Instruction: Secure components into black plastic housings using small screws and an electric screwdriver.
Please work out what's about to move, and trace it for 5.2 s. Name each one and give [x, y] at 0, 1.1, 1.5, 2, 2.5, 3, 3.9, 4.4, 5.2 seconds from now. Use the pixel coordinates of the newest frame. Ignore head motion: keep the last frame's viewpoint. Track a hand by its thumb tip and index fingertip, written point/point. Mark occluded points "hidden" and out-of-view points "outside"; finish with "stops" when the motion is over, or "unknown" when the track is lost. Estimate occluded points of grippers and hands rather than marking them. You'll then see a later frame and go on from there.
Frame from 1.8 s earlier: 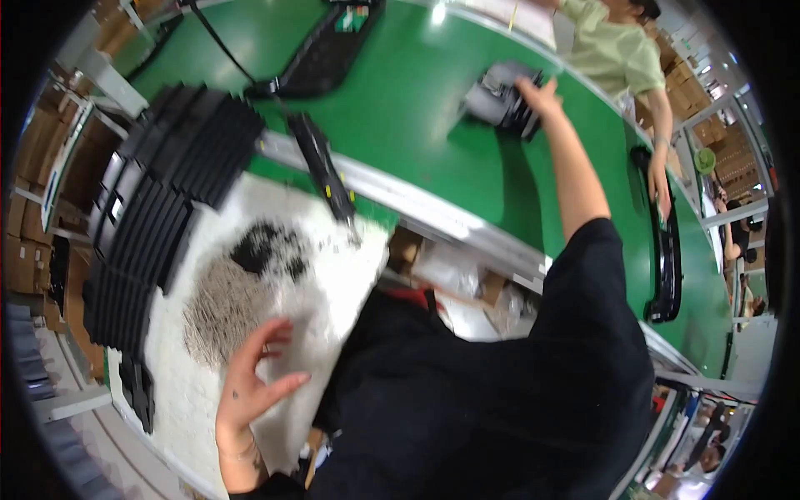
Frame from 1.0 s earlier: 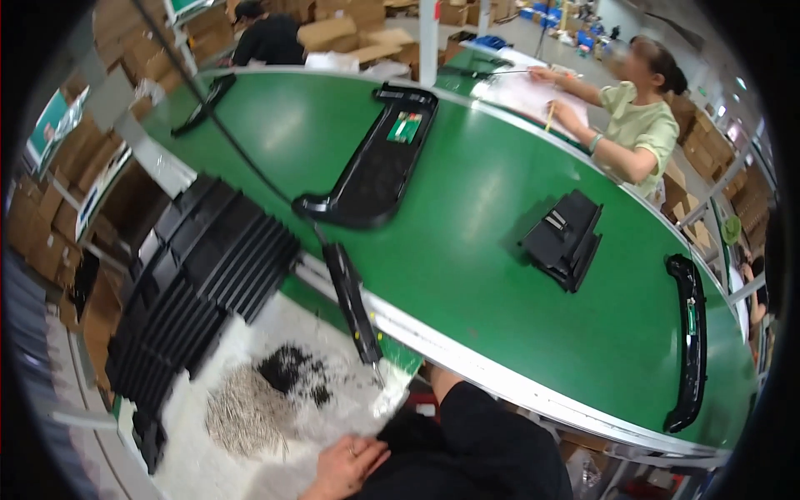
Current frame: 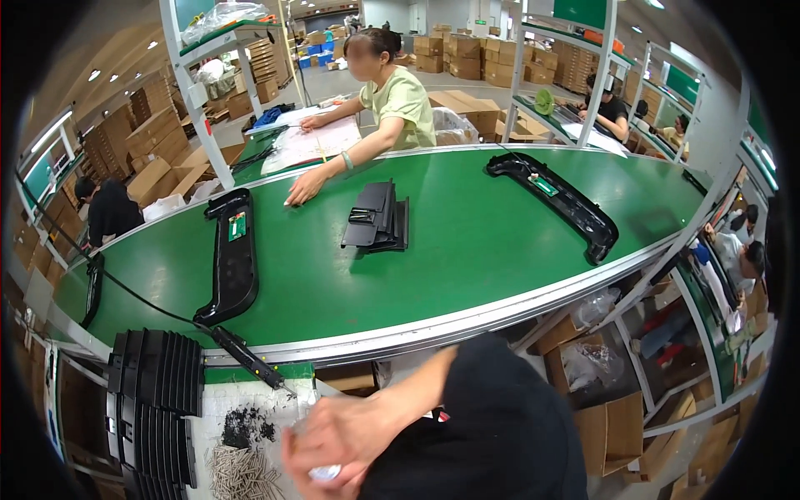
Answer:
amber drink bottle: [319, 472] outside outside outside outside outside outside hidden hidden
white bottle cap: [325, 472] hidden hidden hidden outside outside outside hidden hidden
left hand: [365, 460]/[305, 441] outside outside outside outside outside outside unknown
right hand: [321, 476]/[311, 462] outside outside outside outside outside outside outside outside

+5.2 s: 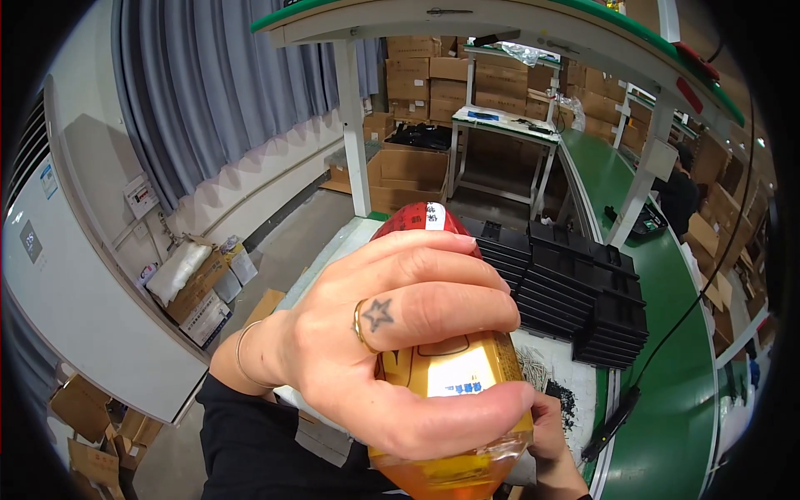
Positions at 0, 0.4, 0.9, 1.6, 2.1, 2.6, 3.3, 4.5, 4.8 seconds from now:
amber drink bottle: [444, 356] [446, 357] [436, 350] [420, 411] [436, 446] [439, 453] [486, 474] outside outside
white bottle cap: hidden hidden hidden [517, 414] [483, 440] [497, 447] [528, 476] outside outside
left hand: [493, 411]/[505, 405] [495, 415]/[507, 405] [489, 407]/[500, 400] [447, 434]/[475, 381] [443, 477]/[481, 430] [450, 478]/[480, 440] [481, 497]/[515, 459] outside outside
right hand: [500, 420]/[496, 399] [503, 416]/[496, 401] [502, 417]/[496, 397] [509, 430]/[511, 395] [495, 450]/[482, 428] [479, 447]/[480, 409] [519, 485]/[524, 444] outside outside

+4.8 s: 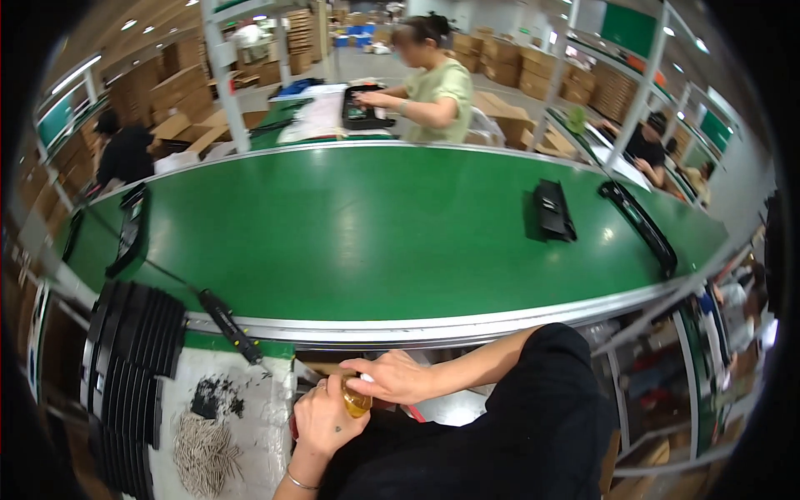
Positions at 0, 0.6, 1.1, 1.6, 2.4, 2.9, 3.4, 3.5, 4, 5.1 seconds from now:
amber drink bottle: [350, 397] [373, 385] hidden hidden hidden hidden hidden hidden hidden hidden
black plastic housing: outside outside outside outside outside outside [283, 485] [286, 487] [257, 476] [260, 481]
black electric screwdriver: [230, 326] [230, 326] [230, 326] [230, 326] [230, 326] [230, 326] [240, 317] [246, 312] [201, 298] [236, 302]
left hand: [365, 405]/[342, 381] [347, 422]/[328, 393] [288, 498]/outside outside outside outside [313, 498]/[269, 480] [315, 496]/[271, 481] [285, 484]/[244, 472] [219, 393]/[216, 392]
right hand: [352, 377]/[342, 363] [364, 379]/[365, 369] [309, 370]/[305, 357] [333, 370]/[321, 360] [357, 384]/[344, 378] [335, 414]/[334, 409] [234, 329]/[232, 287] [237, 323]/[239, 287] [197, 305]/[185, 271] [222, 308]/[220, 281]

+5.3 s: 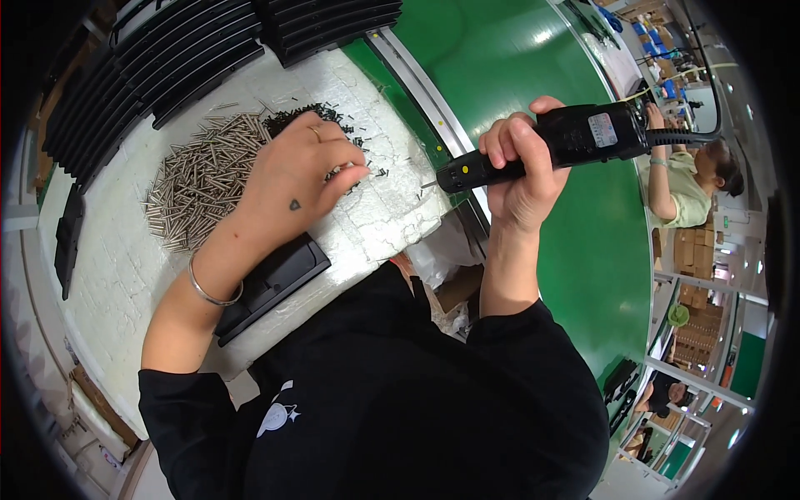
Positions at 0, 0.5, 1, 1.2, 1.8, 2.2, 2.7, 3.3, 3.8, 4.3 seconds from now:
black electric screwdriver: [546, 146] [579, 188] [468, 353] [436, 321] [292, 331] [203, 298] [193, 298] [188, 329] [188, 325] [167, 318]
left hand: [357, 171]/[354, 164] [394, 199]/[392, 177] [336, 267]/[330, 258] [235, 254]/[227, 237] [222, 287]/[214, 280] [228, 291]/[217, 283] [231, 291]/[220, 283] [235, 290]/[224, 284] [241, 291]/[228, 286] [245, 292]/[234, 286]
right hand: [518, 123]/[534, 100] [607, 173]/[634, 117] [442, 397]/[509, 381] [415, 360]/[481, 312] [296, 381]/[287, 313] [223, 319]/[158, 259] [216, 316]/[152, 259] [200, 348]/[161, 307] [204, 352]/[166, 310] [186, 346]/[145, 302]

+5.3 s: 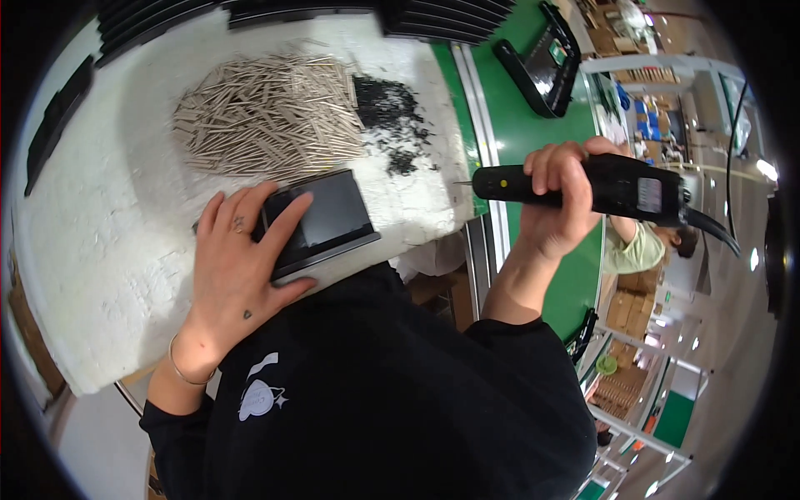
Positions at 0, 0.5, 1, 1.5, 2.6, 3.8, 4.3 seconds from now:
black plastic housing: [294, 225] [280, 259] [268, 271] stops
black electric screwdriver: [581, 187] [579, 216] [570, 267] [565, 295] [564, 257] [420, 274] [376, 281]
left hand: [292, 270]/[295, 205] [308, 292]/[307, 231] [347, 238]/[364, 220] [365, 260]/[366, 237] [297, 194]/[294, 188] [256, 255]/[254, 241] [258, 251]/[250, 240]
right hand: [566, 162]/[588, 136] [582, 201]/[602, 174] [617, 304]/[657, 254] [621, 348]/[658, 299] [593, 287]/[636, 239] [394, 309]/[449, 219] [340, 311]/[386, 242]

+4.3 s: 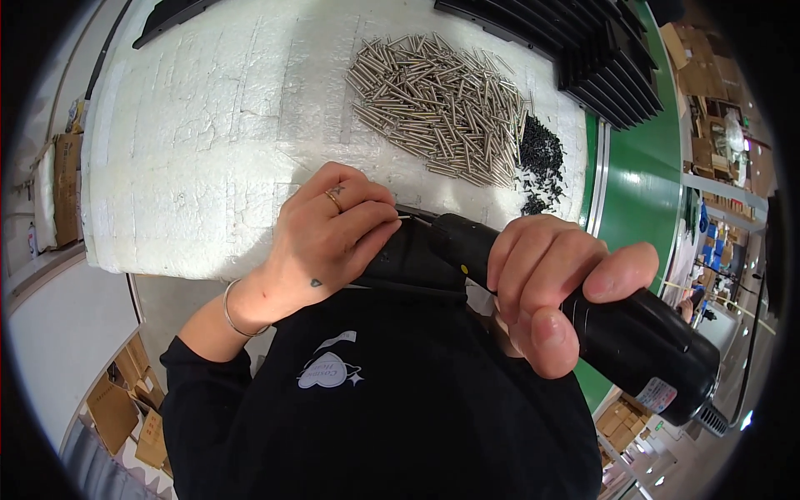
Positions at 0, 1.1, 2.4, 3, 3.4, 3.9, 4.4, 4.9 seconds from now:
black plastic housing: [398, 256] [409, 253] [382, 235] stops
black electric screwdriver: [578, 310] [678, 293] [675, 299] [678, 320] [660, 315] [657, 299] [637, 307] [568, 269]
small metal spring: hidden hidden hidden hidden hidden hidden [369, 180] [371, 199]
left hand: [385, 225]/[388, 213] [382, 291]/[407, 224] [545, 211]/[559, 189] [558, 216]/[577, 204] [536, 225]/[571, 214] [354, 115]/[361, 102] [345, 186]/[357, 171] [353, 214]/[358, 202]
right hand: [524, 322]/[603, 286] [677, 277]/[709, 255] [675, 272]/[700, 263] [684, 340]/[716, 321] [677, 332]/[710, 306] [671, 302]/[700, 275] [635, 334]/[701, 292] [508, 283]/[611, 222]

